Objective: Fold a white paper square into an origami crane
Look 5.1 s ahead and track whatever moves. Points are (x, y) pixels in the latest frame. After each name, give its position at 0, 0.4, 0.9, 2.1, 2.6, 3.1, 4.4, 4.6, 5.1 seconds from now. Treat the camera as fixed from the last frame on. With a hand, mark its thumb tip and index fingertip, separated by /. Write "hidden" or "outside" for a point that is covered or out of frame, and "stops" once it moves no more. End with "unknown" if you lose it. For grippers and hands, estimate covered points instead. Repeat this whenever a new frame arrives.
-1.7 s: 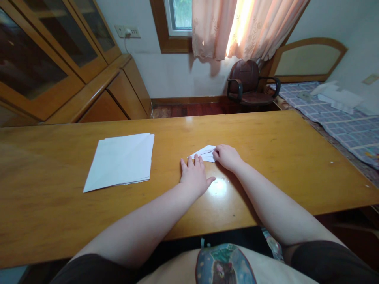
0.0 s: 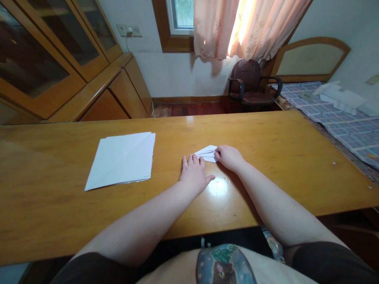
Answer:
left hand: (215, 176)/(201, 157) (215, 174)/(203, 157) (212, 172)/(196, 155) (207, 170)/(192, 156) (202, 167)/(189, 159) (208, 171)/(197, 155) (215, 173)/(204, 154) (216, 173)/(207, 154) (212, 171)/(199, 153)

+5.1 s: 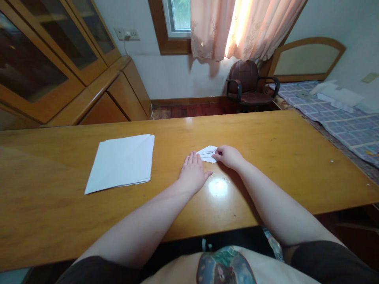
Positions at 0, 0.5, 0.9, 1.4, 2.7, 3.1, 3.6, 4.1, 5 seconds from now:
left hand: (211, 171)/(198, 154) (211, 171)/(201, 154) (212, 172)/(206, 155) (216, 175)/(209, 156) (203, 170)/(195, 157) (199, 168)/(191, 157) (215, 176)/(209, 158) (206, 169)/(193, 157) (192, 156)/(191, 157)

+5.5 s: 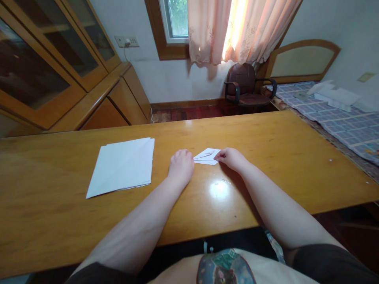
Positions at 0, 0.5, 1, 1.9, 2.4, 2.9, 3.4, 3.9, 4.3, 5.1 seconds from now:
folded white origami paper: (209, 156) (209, 156) (209, 156) (211, 156) (210, 156) (206, 166) (202, 168) (190, 165) stops
left hand: (193, 160)/(192, 158) (209, 173)/(208, 159) (208, 172)/(208, 160) (208, 170)/(206, 161) (199, 168)/(195, 165) (202, 164)/(195, 152) (205, 170)/(206, 162) (208, 167)/(207, 168) (208, 164)/(207, 167) (208, 164)/(207, 166)
right hand: (217, 159)/(215, 160) (208, 161)/(208, 162) (213, 160)/(212, 161) (219, 159)/(218, 161) (223, 158)/(222, 160) (210, 165)/(209, 165) (211, 167)/(210, 170) (215, 163)/(211, 165) (217, 164)/(214, 166) (213, 161)/(216, 162)

